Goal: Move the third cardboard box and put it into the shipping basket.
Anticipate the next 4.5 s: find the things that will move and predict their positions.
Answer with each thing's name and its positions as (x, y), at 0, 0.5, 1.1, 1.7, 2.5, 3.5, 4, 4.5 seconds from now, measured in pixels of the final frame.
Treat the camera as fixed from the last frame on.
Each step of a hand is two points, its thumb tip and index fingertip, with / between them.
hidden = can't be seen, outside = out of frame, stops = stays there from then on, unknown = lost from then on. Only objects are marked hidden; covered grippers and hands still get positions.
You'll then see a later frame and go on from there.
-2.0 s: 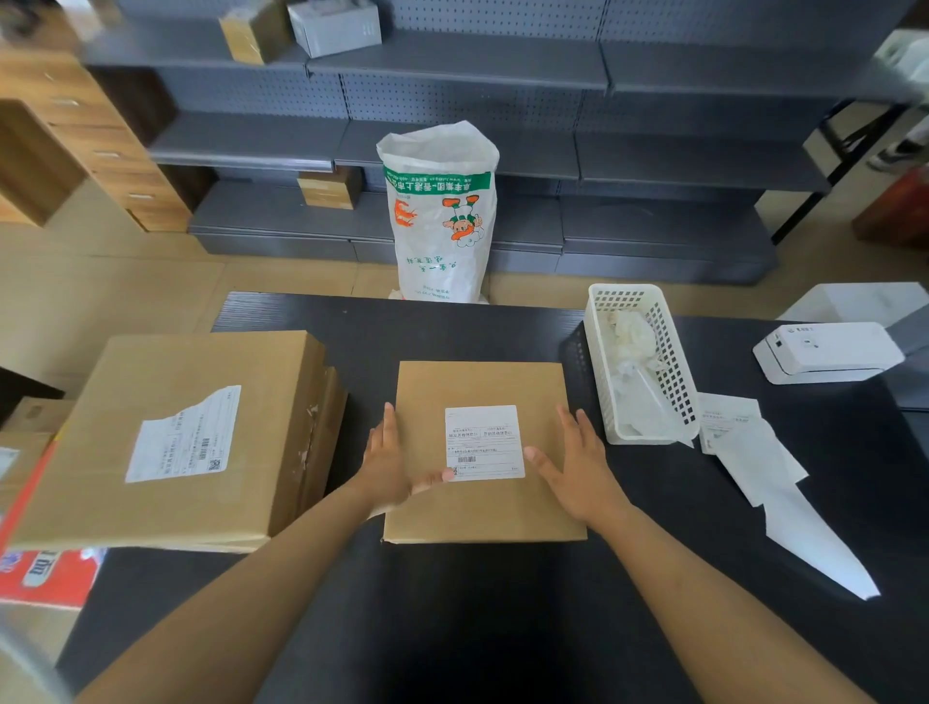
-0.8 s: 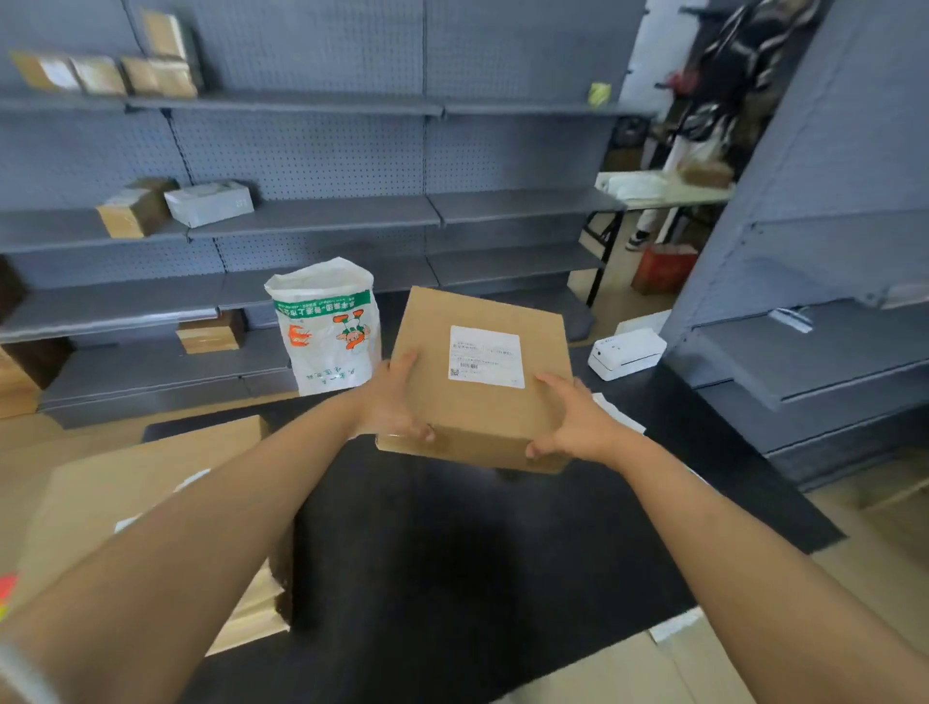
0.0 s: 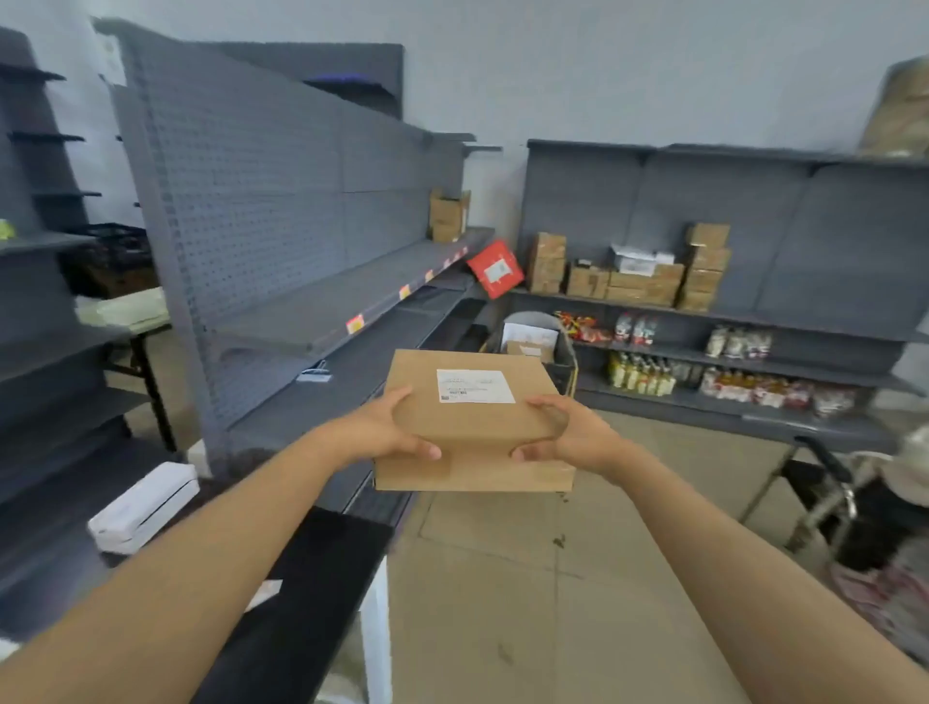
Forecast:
cardboard box with intact white label: (473, 420) (558, 377) (557, 347) (534, 326) (535, 325) (533, 349) stops
left hand: (443, 452)/(414, 386) (546, 375)/(523, 340) (546, 338)/(530, 320) (527, 315)/(513, 305) (529, 318)/(515, 305) (525, 347)/(514, 331) (524, 346)/(515, 331) (522, 310)/(520, 308)
right hand: (510, 457)/(525, 398) (586, 389)/(601, 359) (574, 345)/(585, 330) (550, 322)/(555, 310) (546, 323)/(552, 313) (545, 346)/(549, 337) (547, 346)/(549, 337) (551, 314)/(549, 314)

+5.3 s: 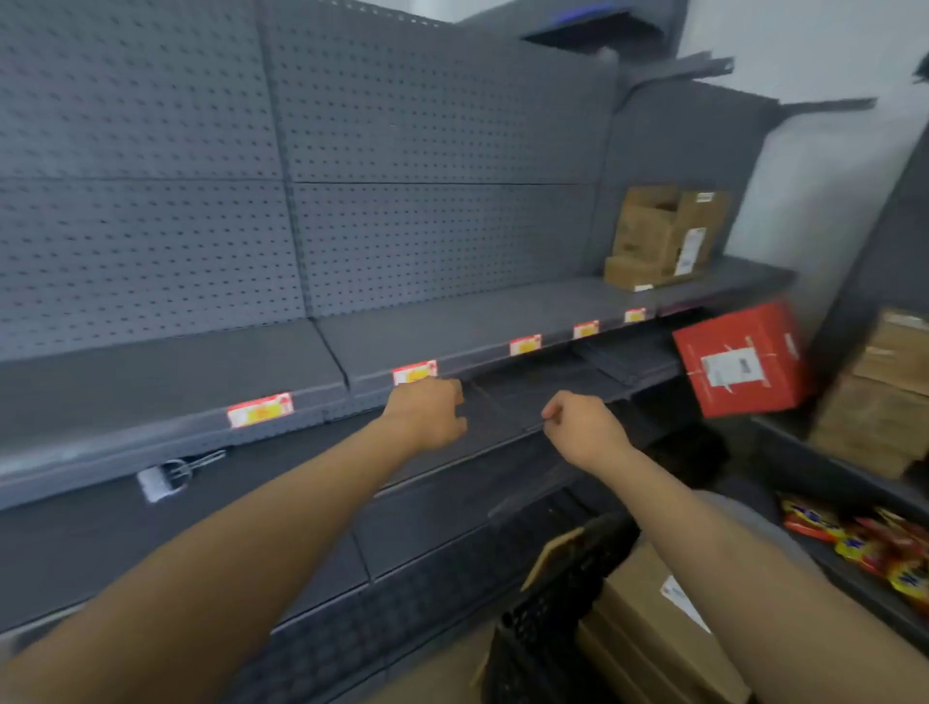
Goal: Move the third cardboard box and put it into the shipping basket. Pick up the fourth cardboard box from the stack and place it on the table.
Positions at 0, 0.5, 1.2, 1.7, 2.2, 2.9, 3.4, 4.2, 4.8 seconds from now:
left hand: (464, 415)/(455, 398) outside unknown
right hand: (549, 419)/(545, 414) outside unknown

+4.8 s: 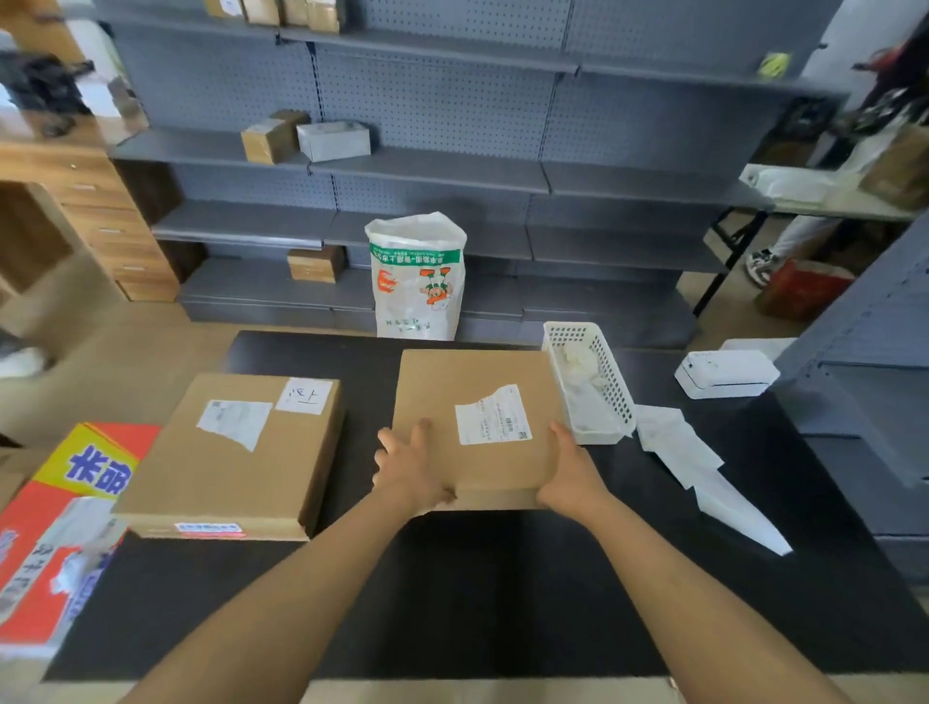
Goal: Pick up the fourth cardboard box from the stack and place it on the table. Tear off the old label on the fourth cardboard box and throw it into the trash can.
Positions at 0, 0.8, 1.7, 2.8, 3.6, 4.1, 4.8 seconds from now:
torn old shipping label: (493, 417) (489, 442) stops
left hand: (457, 496)/(428, 424) (459, 518)/(427, 444) (481, 490)/(437, 414) stops
right hand: (541, 494)/(554, 421) (540, 502)/(545, 445) (512, 409)/(512, 406) (511, 425)/(506, 413) (504, 436)/(500, 426) (499, 435)/(497, 437) (484, 423)/(484, 429)

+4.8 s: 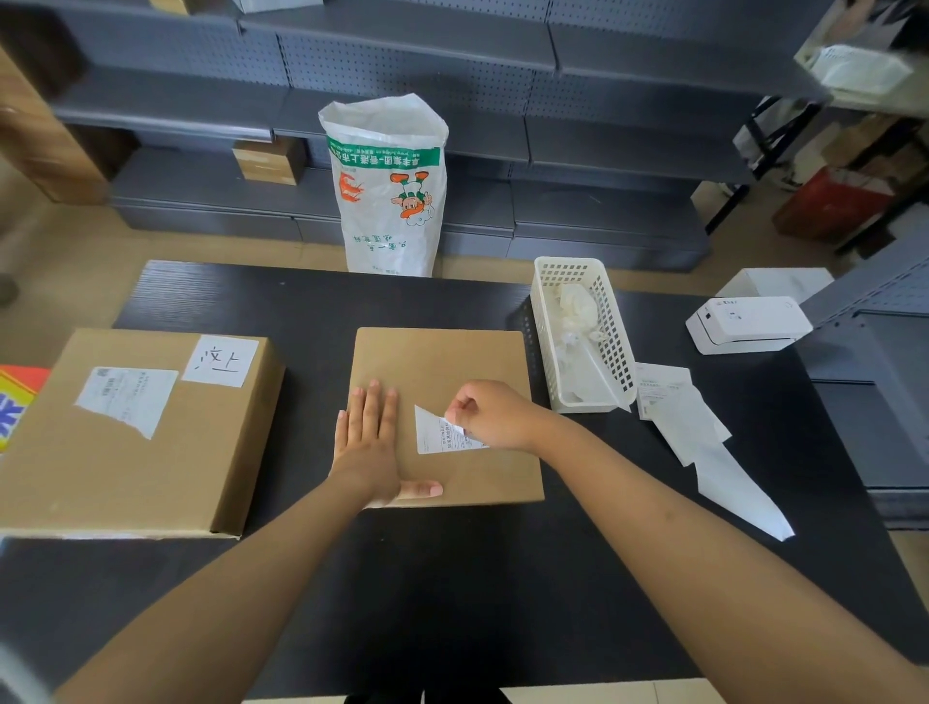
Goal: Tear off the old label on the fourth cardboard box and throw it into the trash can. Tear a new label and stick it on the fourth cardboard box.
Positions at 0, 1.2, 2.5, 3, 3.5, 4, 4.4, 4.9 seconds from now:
torn old shipping label: (446, 433) (505, 403) (538, 404) (597, 341) stops
left hand: (444, 488)/(386, 386) (441, 485)/(390, 387) (433, 472)/(388, 381) (445, 401)/(431, 366) (474, 390)/(465, 360) (636, 405)/(618, 378) (695, 401)/(681, 375) (695, 397)/(681, 379)
right hand: (447, 409)/(446, 417) (490, 381)/(488, 390) (526, 408)/(517, 396) (595, 343)/(610, 341) (592, 375)/(574, 371) (699, 382)/(677, 381) (766, 410)/(738, 405) (726, 416)/(718, 407)

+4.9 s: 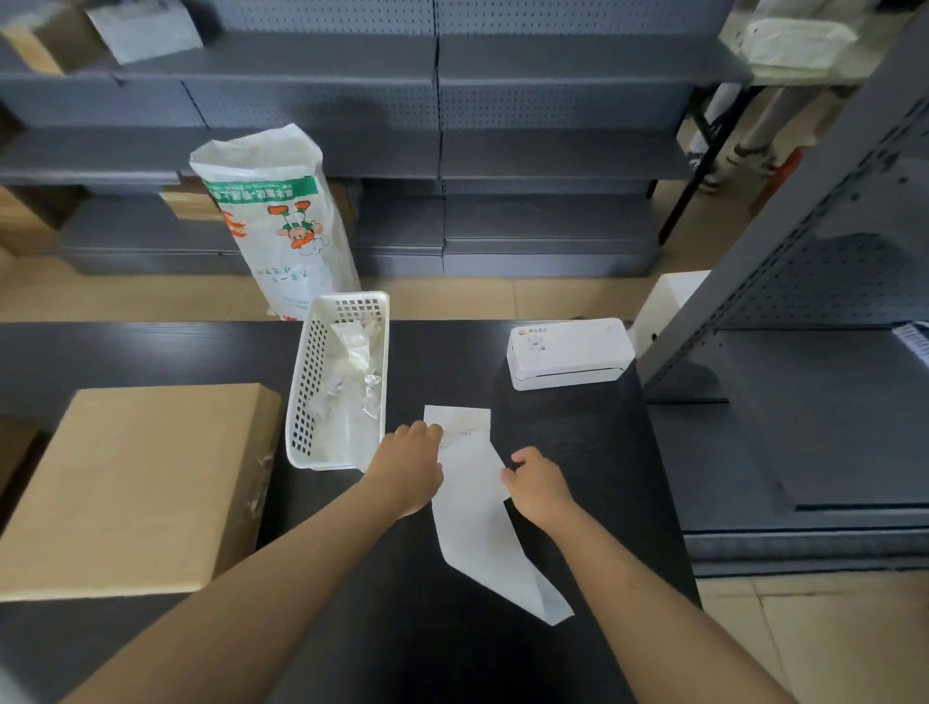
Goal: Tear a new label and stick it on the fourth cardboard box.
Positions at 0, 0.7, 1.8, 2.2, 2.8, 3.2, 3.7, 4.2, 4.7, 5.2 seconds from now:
long white label backing strip: (483, 523) (479, 514) (473, 493) (476, 506) (440, 579) (444, 582) (452, 570) (461, 565) (449, 572) (448, 572)
new white shipping label: hidden hidden hidden hidden (428, 538) (435, 541) (449, 531) (462, 528) (449, 547) (451, 541)
left hand: (439, 453)/(438, 429) (459, 468)/(460, 429) (458, 424)/(458, 410) (456, 471)/(467, 438) (451, 628)/(455, 603) (404, 604)/(425, 573) (430, 526)/(442, 498) (459, 513)/(463, 476) (460, 486)/(468, 473) (464, 477)/(461, 476)
right hand: (507, 468)/(514, 455) (501, 475)/(492, 474) (522, 432)/(501, 458) (500, 434)/(484, 473) (465, 566)/(485, 525) (450, 579)/(476, 535) (474, 544)/(482, 531) (464, 502)/(467, 498) (465, 530)/(456, 495) (473, 483)/(458, 484)

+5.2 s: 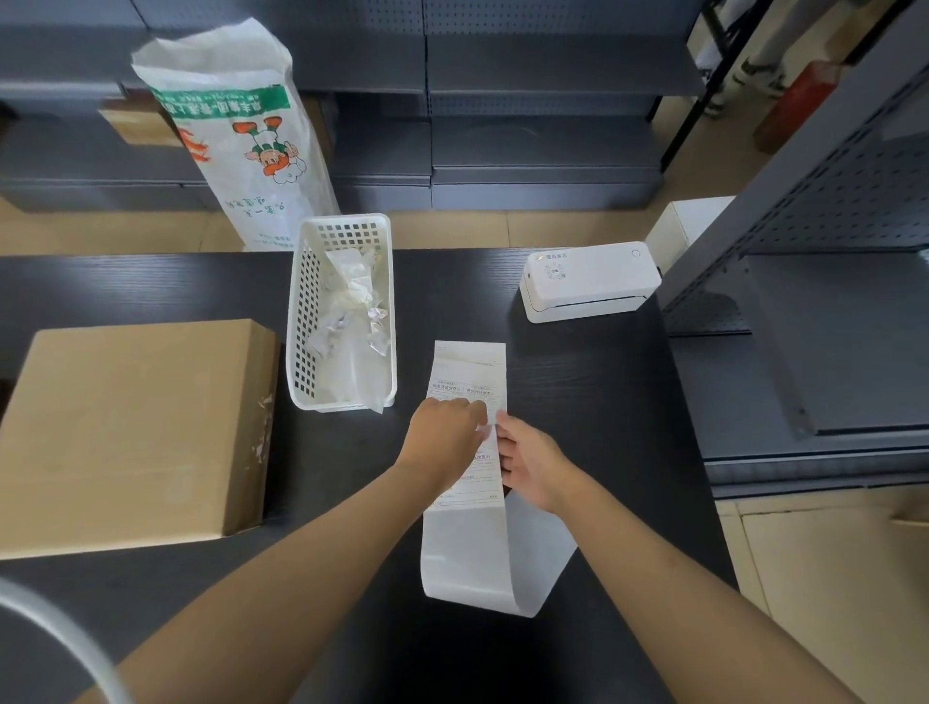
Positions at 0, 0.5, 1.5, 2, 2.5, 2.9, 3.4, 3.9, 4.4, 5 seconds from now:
long white label backing strip: (469, 508) (464, 506) (453, 522) (455, 525) (454, 531) (495, 529) (498, 520) (470, 542) (459, 521) (459, 521)
new white shipping label: (472, 478) (473, 475) (467, 489) (467, 492) (461, 503) (486, 486) (454, 475) (383, 521) (337, 507) (94, 446)
left hand: (484, 413)/(479, 413) (477, 426)/(487, 414) (482, 440)/(487, 427) (474, 441)/(481, 433) (471, 443)/(482, 431) (470, 458)/(477, 454) (422, 476)/(425, 469) (389, 434)/(388, 448) (368, 435)/(375, 435) (41, 427)/(42, 399)
right hand: (493, 419)/(475, 422) (491, 427)/(477, 422) (484, 439)/(476, 439) (484, 439)/(477, 440) (486, 443)/(478, 447) (500, 433)/(491, 438) (497, 434)/(496, 440) (513, 428)/(511, 461) (372, 463)/(380, 471) (130, 421)/(144, 430)

